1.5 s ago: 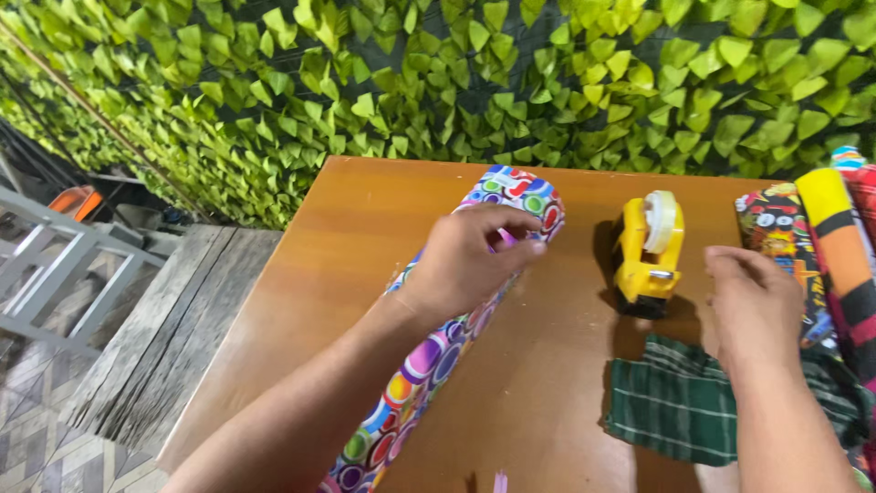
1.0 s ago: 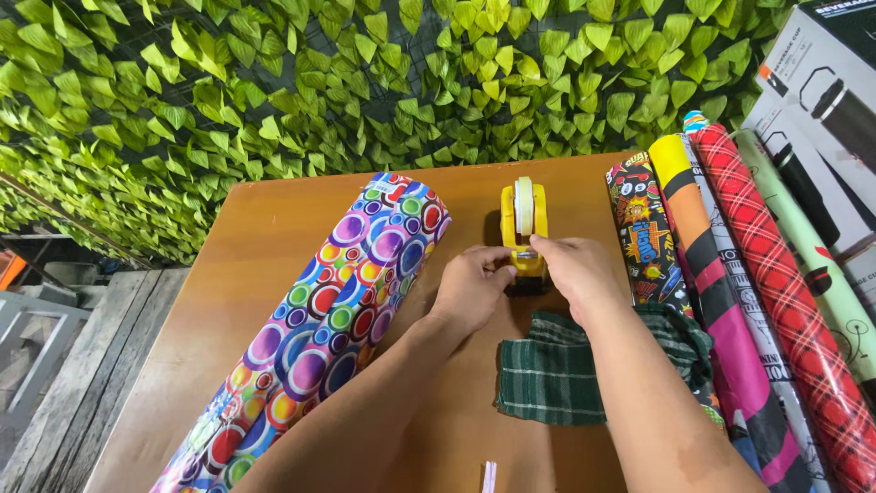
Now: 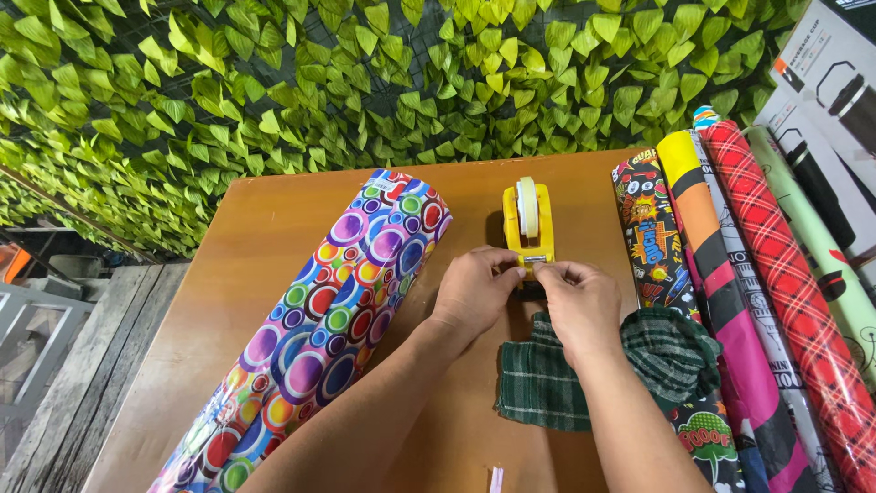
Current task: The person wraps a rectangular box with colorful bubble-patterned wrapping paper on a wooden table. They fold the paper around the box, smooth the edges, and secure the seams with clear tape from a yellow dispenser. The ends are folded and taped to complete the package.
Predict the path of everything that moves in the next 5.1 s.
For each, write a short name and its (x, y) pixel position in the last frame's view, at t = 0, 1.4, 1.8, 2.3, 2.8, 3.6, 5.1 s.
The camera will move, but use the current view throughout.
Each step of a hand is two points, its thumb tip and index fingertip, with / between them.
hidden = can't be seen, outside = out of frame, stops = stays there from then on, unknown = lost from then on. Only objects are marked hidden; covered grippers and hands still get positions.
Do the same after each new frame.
box wrapped in colorful bubble-patterned paper: (309, 333) (309, 333) (309, 333) (294, 355) (284, 353) (303, 347) (289, 353)
left hand: (520, 272)/(515, 260) (500, 299)/(497, 298) (449, 292)/(450, 293) (268, 298)/(278, 285) (283, 369)/(291, 302) (285, 358)/(305, 313) (276, 365)/(293, 319)
right hand: (538, 266)/(538, 273) (525, 302)/(512, 302) (475, 307)/(468, 299) (384, 322)/(382, 320) (316, 374)/(323, 363) (317, 345)/(322, 354) (304, 355)/(344, 353)

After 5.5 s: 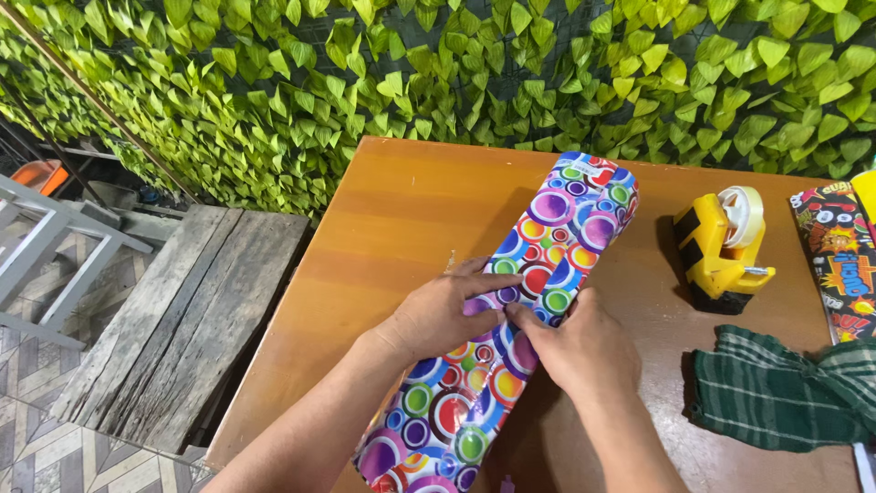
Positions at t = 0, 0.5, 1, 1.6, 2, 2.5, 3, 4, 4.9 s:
box wrapped in colorful bubble-patterned paper: (501, 318) (499, 313) (490, 273) (493, 274) (495, 274) (490, 277) (486, 276) (476, 262) (476, 262)
left hand: (499, 323)/(519, 278) (511, 307)/(513, 281) (479, 262)/(479, 226) (498, 326)/(522, 294) (512, 342)/(524, 292) (508, 341)/(524, 288) (559, 307)/(567, 254) (714, 274)/(706, 273) (721, 274)/(710, 273)
right hand: (514, 314)/(562, 307) (530, 317)/(556, 310) (529, 273)/(546, 235) (532, 314)/(534, 265) (532, 332)/(539, 265) (528, 339)/(543, 263) (620, 300)/(620, 277) (741, 246)/(730, 252) (732, 285)/(727, 297)

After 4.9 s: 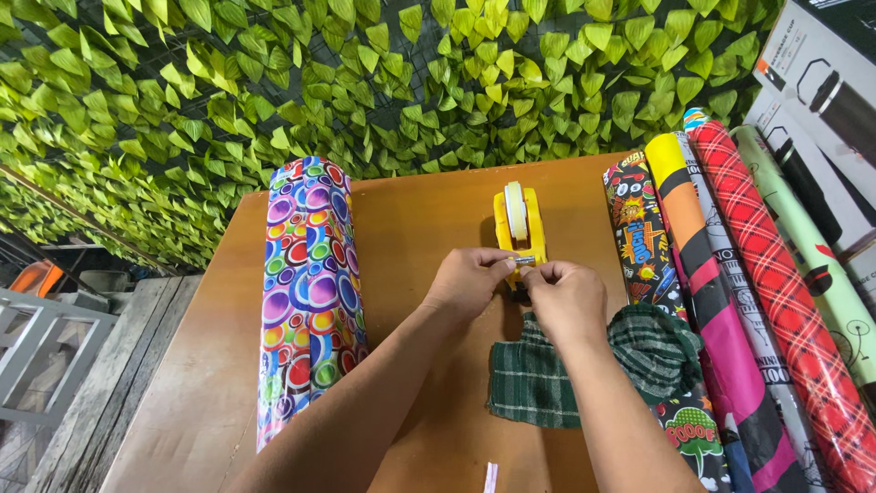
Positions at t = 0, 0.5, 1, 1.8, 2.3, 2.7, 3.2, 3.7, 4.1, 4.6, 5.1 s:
box wrapped in colorful bubble-patterned paper: (309, 290) (309, 290) (309, 290) (309, 290) (310, 308) (308, 311) (317, 307) (318, 309) (320, 307) stops
left hand: (512, 263)/(514, 262) (475, 245)/(493, 255) (438, 291)/(434, 295) (240, 322)/(246, 306) (275, 362)/(293, 333) (271, 368)/(289, 345) (283, 367)/(292, 333) stops
right hand: (526, 271)/(531, 282) (517, 290)/(508, 289) (470, 298)/(459, 291) (328, 338)/(334, 345) (321, 348)/(324, 356) (315, 350)/(320, 355) (306, 343)/(320, 344) (306, 342)/(325, 342) (309, 346)/(326, 341) (295, 353)/(320, 343) (308, 350)/(355, 309)

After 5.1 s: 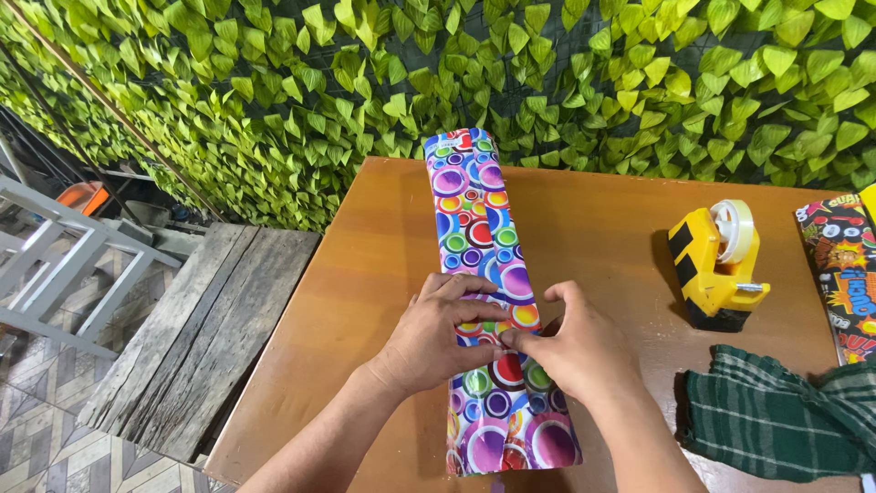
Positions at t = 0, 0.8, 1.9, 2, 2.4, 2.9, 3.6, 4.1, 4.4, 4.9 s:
box wrapped in colorful bubble-patterned paper: (491, 290) (490, 291) (474, 275) (480, 276) (480, 273) (476, 275) stops
left hand: (499, 358)/(506, 318) (471, 325)/(489, 297) (524, 342)/(512, 262) (524, 341)/(514, 262) (540, 340)/(521, 265) (539, 338)/(515, 266) (533, 346)/(516, 274) stops
right hand: (510, 338)/(554, 304) (532, 314)/(535, 312) (583, 357)/(593, 349) (589, 345)/(598, 334) (590, 349)/(610, 317) (569, 374)/(577, 351) (548, 350)/(565, 330) (512, 388)/(540, 337) (507, 379)/(543, 327) (511, 389)/(542, 334)

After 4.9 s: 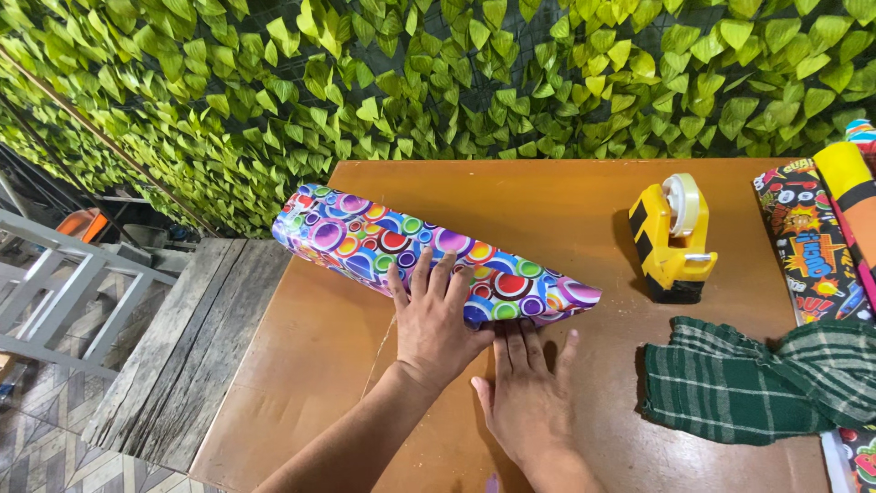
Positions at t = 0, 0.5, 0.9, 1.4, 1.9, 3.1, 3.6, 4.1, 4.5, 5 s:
left hand: (490, 334)/(469, 268) (490, 334)/(469, 267) (494, 377)/(500, 338) (496, 388)/(499, 333) (503, 382)/(499, 339) (490, 333)/(483, 272) (482, 323)/(477, 274) (481, 322)/(489, 269) (484, 316)/(492, 269) (496, 311)/(494, 268)
right hand: (474, 376)/(502, 320) (476, 366)/(510, 306) (497, 374)/(504, 315) (544, 354)/(546, 307) (547, 351)/(545, 311) (518, 373)/(519, 318) (497, 347)/(496, 324) (501, 334)/(504, 321) (506, 286)/(489, 300) (533, 284)/(522, 291)

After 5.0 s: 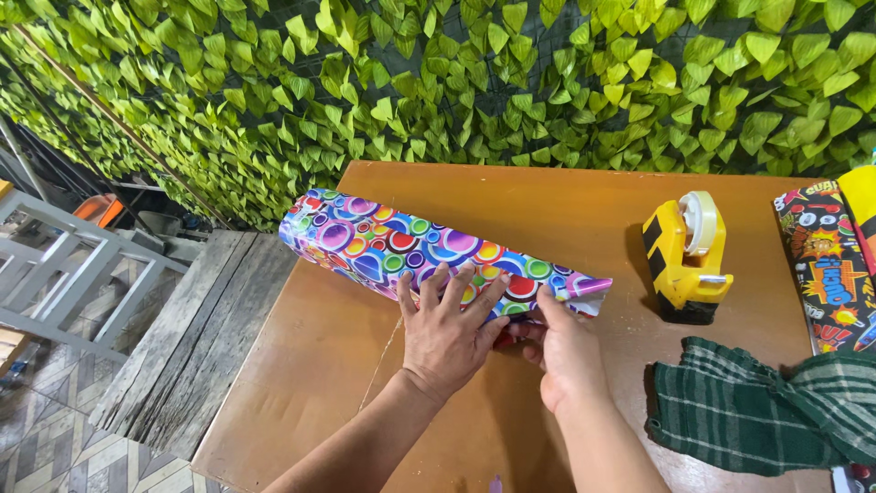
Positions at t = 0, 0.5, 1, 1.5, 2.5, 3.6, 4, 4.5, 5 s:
left hand: (503, 319)/(503, 275) (497, 322)/(503, 278) (493, 320)/(503, 276) (493, 321)/(506, 277) (504, 312)/(492, 270) (496, 308)/(508, 283) (495, 313)/(507, 285) (483, 328)/(501, 311) (471, 332)/(490, 318)
right hand: (542, 293)/(531, 299) (585, 281)/(567, 286) (565, 305)/(534, 321) (549, 296)/(539, 299) (522, 299)/(512, 300) (553, 316)/(552, 320) (518, 301)/(520, 291) (520, 314)/(534, 281) (511, 322)/(538, 311)

